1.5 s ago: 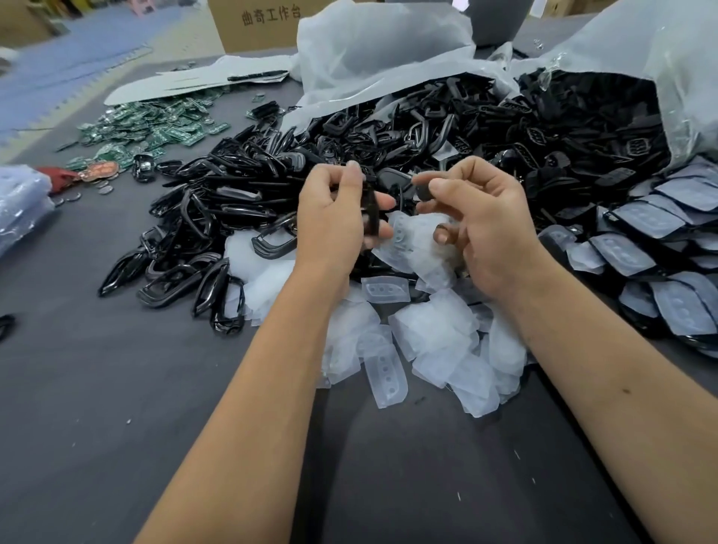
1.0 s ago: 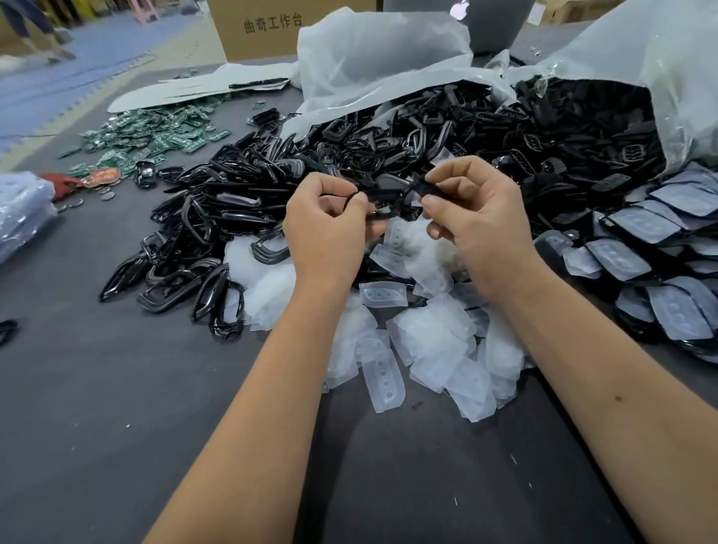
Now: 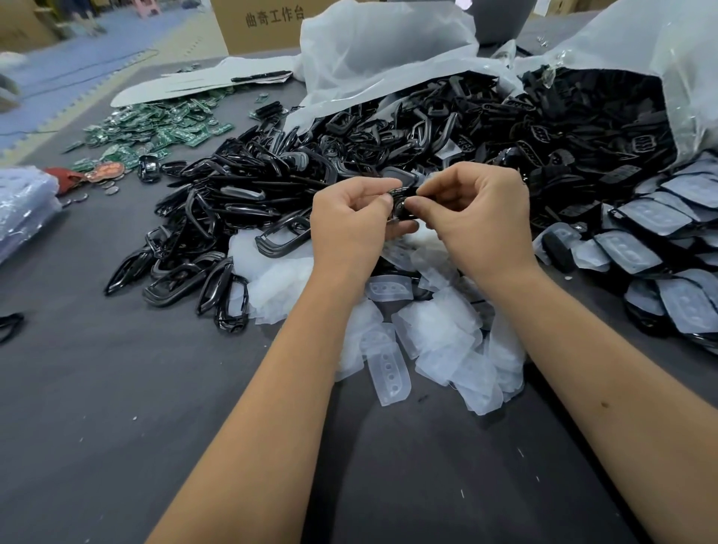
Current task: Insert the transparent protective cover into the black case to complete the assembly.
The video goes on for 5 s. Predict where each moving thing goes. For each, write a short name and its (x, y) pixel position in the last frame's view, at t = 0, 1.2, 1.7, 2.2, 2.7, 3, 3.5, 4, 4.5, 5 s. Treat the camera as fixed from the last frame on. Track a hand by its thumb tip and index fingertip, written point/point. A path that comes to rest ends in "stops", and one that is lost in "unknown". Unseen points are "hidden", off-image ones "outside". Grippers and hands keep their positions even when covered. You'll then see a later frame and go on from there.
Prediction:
glossy black case frame: (398, 202) (397, 195) (353, 184) (358, 186) (382, 193) (387, 196) (392, 197) (392, 198) (399, 198) (403, 196)
small black button insert: (404, 205) (400, 201) (361, 185) (365, 187) (388, 194) hidden hidden hidden hidden hidden
transparent protective cover: (388, 374) (388, 374) (390, 376) (387, 286) (423, 186) (419, 184) (400, 197) (399, 198) (403, 198) (405, 198)
left hand: (380, 204)/(393, 194) (395, 213)/(389, 197) (350, 199)/(346, 185) (353, 200)/(346, 185) (376, 205)/(378, 184) (387, 206)/(388, 186) (372, 188)/(402, 182) (374, 190)/(402, 184) (384, 197)/(406, 184) (397, 202)/(404, 182)
right hand: (408, 201)/(421, 198) (410, 201)/(422, 201) (376, 372)/(387, 338) (382, 278)/(411, 276) (413, 191)/(428, 172) (426, 182)/(418, 170) (408, 186)/(419, 187) (408, 189)/(421, 189) (412, 185)/(424, 189) (414, 183)/(429, 189)

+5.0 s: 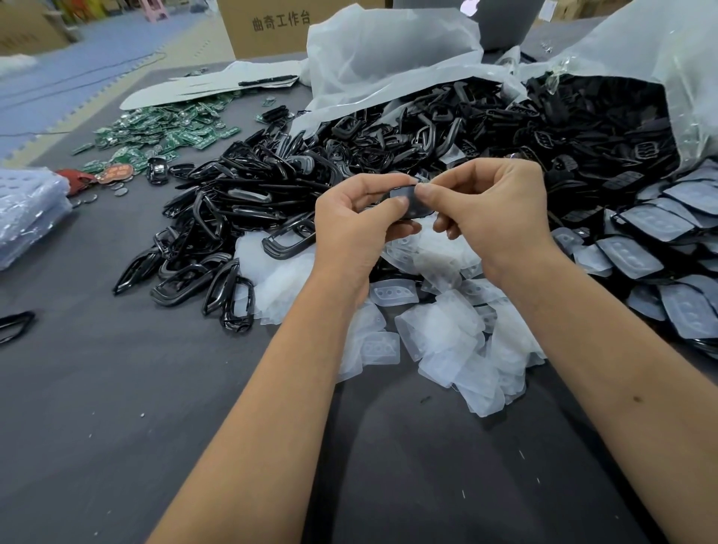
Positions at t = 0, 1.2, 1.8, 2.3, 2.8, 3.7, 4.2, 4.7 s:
glossy black case frame: (407, 201) (413, 199) (413, 197) (410, 199) (407, 201) (404, 204) (398, 200) (402, 185)
transparent protective cover: (409, 202) (413, 201) (413, 199) (410, 199) (408, 201) (405, 204) (395, 198) hidden
left hand: (401, 206)/(408, 187) (405, 204)/(410, 191) (406, 202)/(411, 189) (393, 200)/(401, 191) (405, 203)/(403, 192) (399, 204)/(400, 194) (389, 204)/(387, 190) (391, 188)/(397, 191)
right hand: (418, 188)/(432, 194) (417, 197)/(423, 196) (427, 192)/(419, 195) (438, 182)/(415, 201) (427, 187)/(420, 202) (425, 196)/(415, 199) (407, 206)/(404, 196) (421, 192)/(415, 193)

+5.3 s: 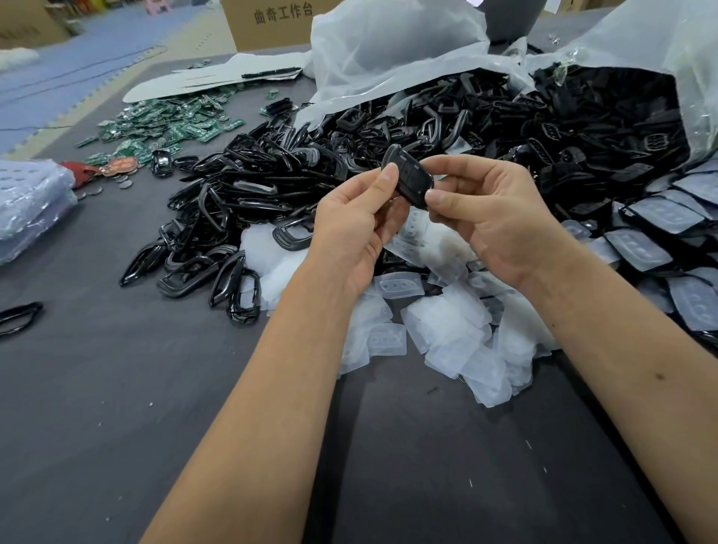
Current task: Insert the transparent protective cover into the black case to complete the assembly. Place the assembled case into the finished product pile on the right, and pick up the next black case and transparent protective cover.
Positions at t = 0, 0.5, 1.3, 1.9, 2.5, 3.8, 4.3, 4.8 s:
small black button insert: hidden hidden hidden hidden hidden (422, 190) (430, 192) (437, 176)
left hand: (395, 177)/(402, 179) (399, 179)/(406, 183) (592, 184)/(584, 195) (666, 191)/(661, 207) (343, 225)/(361, 195) (356, 186)/(375, 132) (351, 161)/(365, 168) (355, 173)/(359, 167)
right hand: (426, 202)/(422, 171) (432, 200)/(425, 162) (667, 174)/(582, 155) outside/(683, 152) (453, 201)/(434, 189) (427, 209)/(423, 167) (427, 215)/(420, 181) (430, 195)/(426, 157)

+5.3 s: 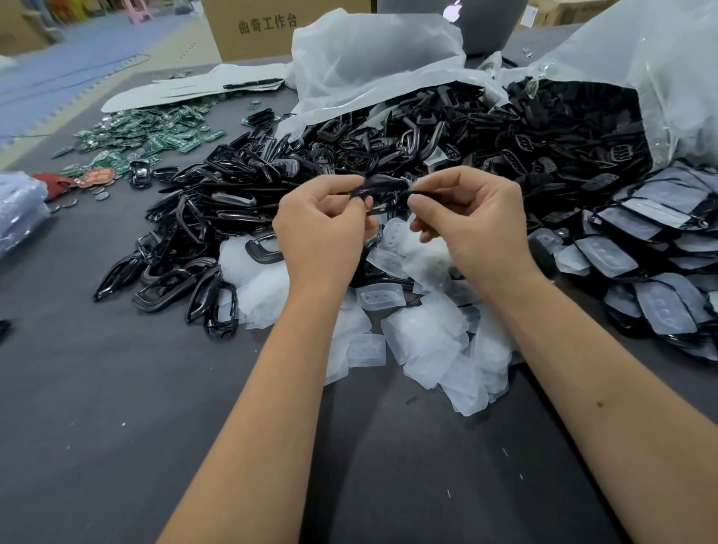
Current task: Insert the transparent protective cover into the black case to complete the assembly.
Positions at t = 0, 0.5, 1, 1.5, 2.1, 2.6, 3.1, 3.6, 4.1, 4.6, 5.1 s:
glossy black case frame: (379, 196) (393, 204) (399, 205) (398, 205) (387, 206) (358, 207) (351, 194) (352, 196) (341, 188) (350, 191) (370, 196)
small black button insert: (417, 196) (398, 206) (401, 210) (401, 209) (388, 211) (366, 212) (358, 194) (359, 196) (349, 188) (358, 190) (378, 196)
transparent protective cover: hidden hidden hidden hidden hidden hidden (357, 324) (391, 264) (391, 267) (425, 207) (415, 207)
left hand: (354, 208)/(360, 185) (362, 208)/(382, 189) (389, 216)/(385, 199) (390, 211)/(380, 202) (377, 214)/(376, 195) (351, 216)/(356, 201) (345, 199)/(343, 187) (345, 202)/(344, 191) (338, 196)/(334, 186) (348, 200)/(342, 188) (363, 206)/(363, 186)
right hand: (414, 202)/(417, 194) (411, 204)/(421, 205) (409, 209)/(426, 199) (407, 209)/(420, 208) (393, 212)/(411, 209) (377, 212)/(406, 213) (359, 324)/(366, 312) (408, 268)/(371, 248) (373, 278)/(381, 265) (419, 187)/(428, 195) (414, 197)/(415, 190)

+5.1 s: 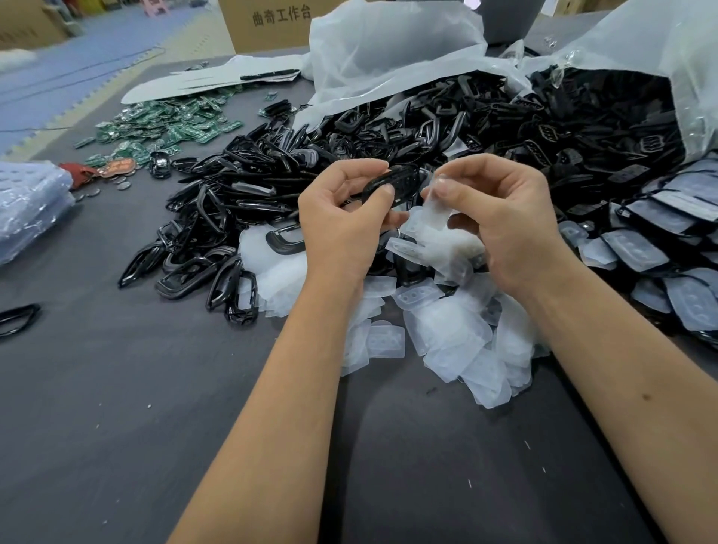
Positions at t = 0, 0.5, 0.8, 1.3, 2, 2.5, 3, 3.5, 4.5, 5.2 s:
glossy black case frame: (392, 186) (406, 187) (414, 194) (417, 199) (421, 199) (421, 200) (427, 202) (424, 198) (419, 203) (418, 207)
transparent protective cover: (438, 197) (413, 202) (415, 198) (418, 200) (423, 201) (423, 202) (428, 204) (425, 199) (420, 205) (420, 208)
left hand: (384, 196)/(385, 176) (415, 198)/(411, 180) (384, 181)/(418, 180) (398, 194)/(418, 185) (411, 204)/(420, 188) (410, 202)/(419, 185) (416, 205)/(427, 187) (409, 204)/(419, 187) stops
right hand: (437, 187)/(438, 179) (425, 191)/(439, 188) (428, 185)/(441, 190) (433, 181)/(446, 189) (433, 184)/(451, 193) (433, 188)/(455, 196) (426, 198)/(438, 197) (444, 189)/(436, 188) (434, 194)/(439, 198) (439, 193)/(440, 201)

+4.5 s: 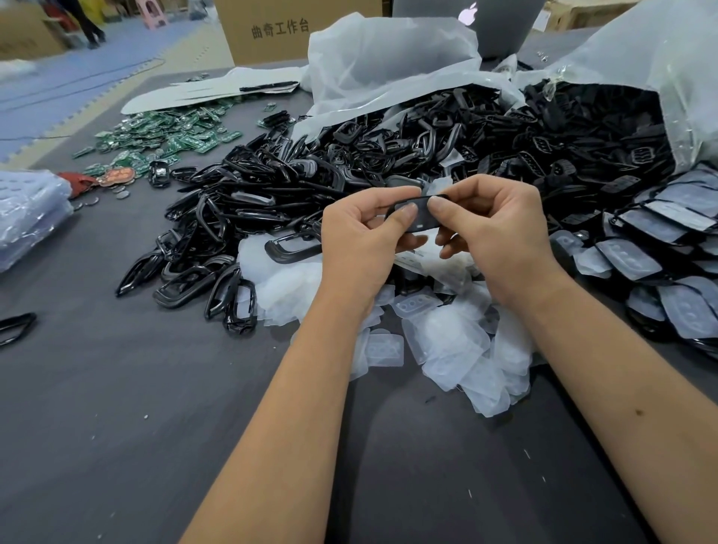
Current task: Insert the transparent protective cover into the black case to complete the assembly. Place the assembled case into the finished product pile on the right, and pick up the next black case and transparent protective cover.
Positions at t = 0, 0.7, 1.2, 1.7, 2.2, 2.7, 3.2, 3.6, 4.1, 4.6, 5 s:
glossy black case frame: (416, 213) (415, 216) (418, 220) (420, 196) (411, 194) (416, 202) (421, 207) (428, 212) (445, 223) hidden hidden
small black button insert: hidden hidden hidden (423, 198) (415, 197) (419, 204) (425, 209) (431, 215) (448, 224) hidden hidden
left hand: (408, 214)/(418, 198) (405, 219)/(416, 201) (404, 220)/(414, 213) (397, 203)/(418, 213) (394, 208)/(404, 200) (399, 213)/(407, 197) (405, 214)/(412, 197) (409, 215)/(419, 208) (428, 223)/(432, 223) (646, 197)/(648, 197) (662, 222)/(680, 222)
right hand: (431, 203)/(436, 207) (436, 203)/(437, 211) (429, 211)/(429, 207) (443, 181)/(432, 199) (440, 207)/(426, 195) (442, 220)/(433, 188) (451, 211)/(438, 174) (451, 215)/(436, 183) (463, 235)/(446, 181) (693, 190)/(632, 163) outside/(681, 193)

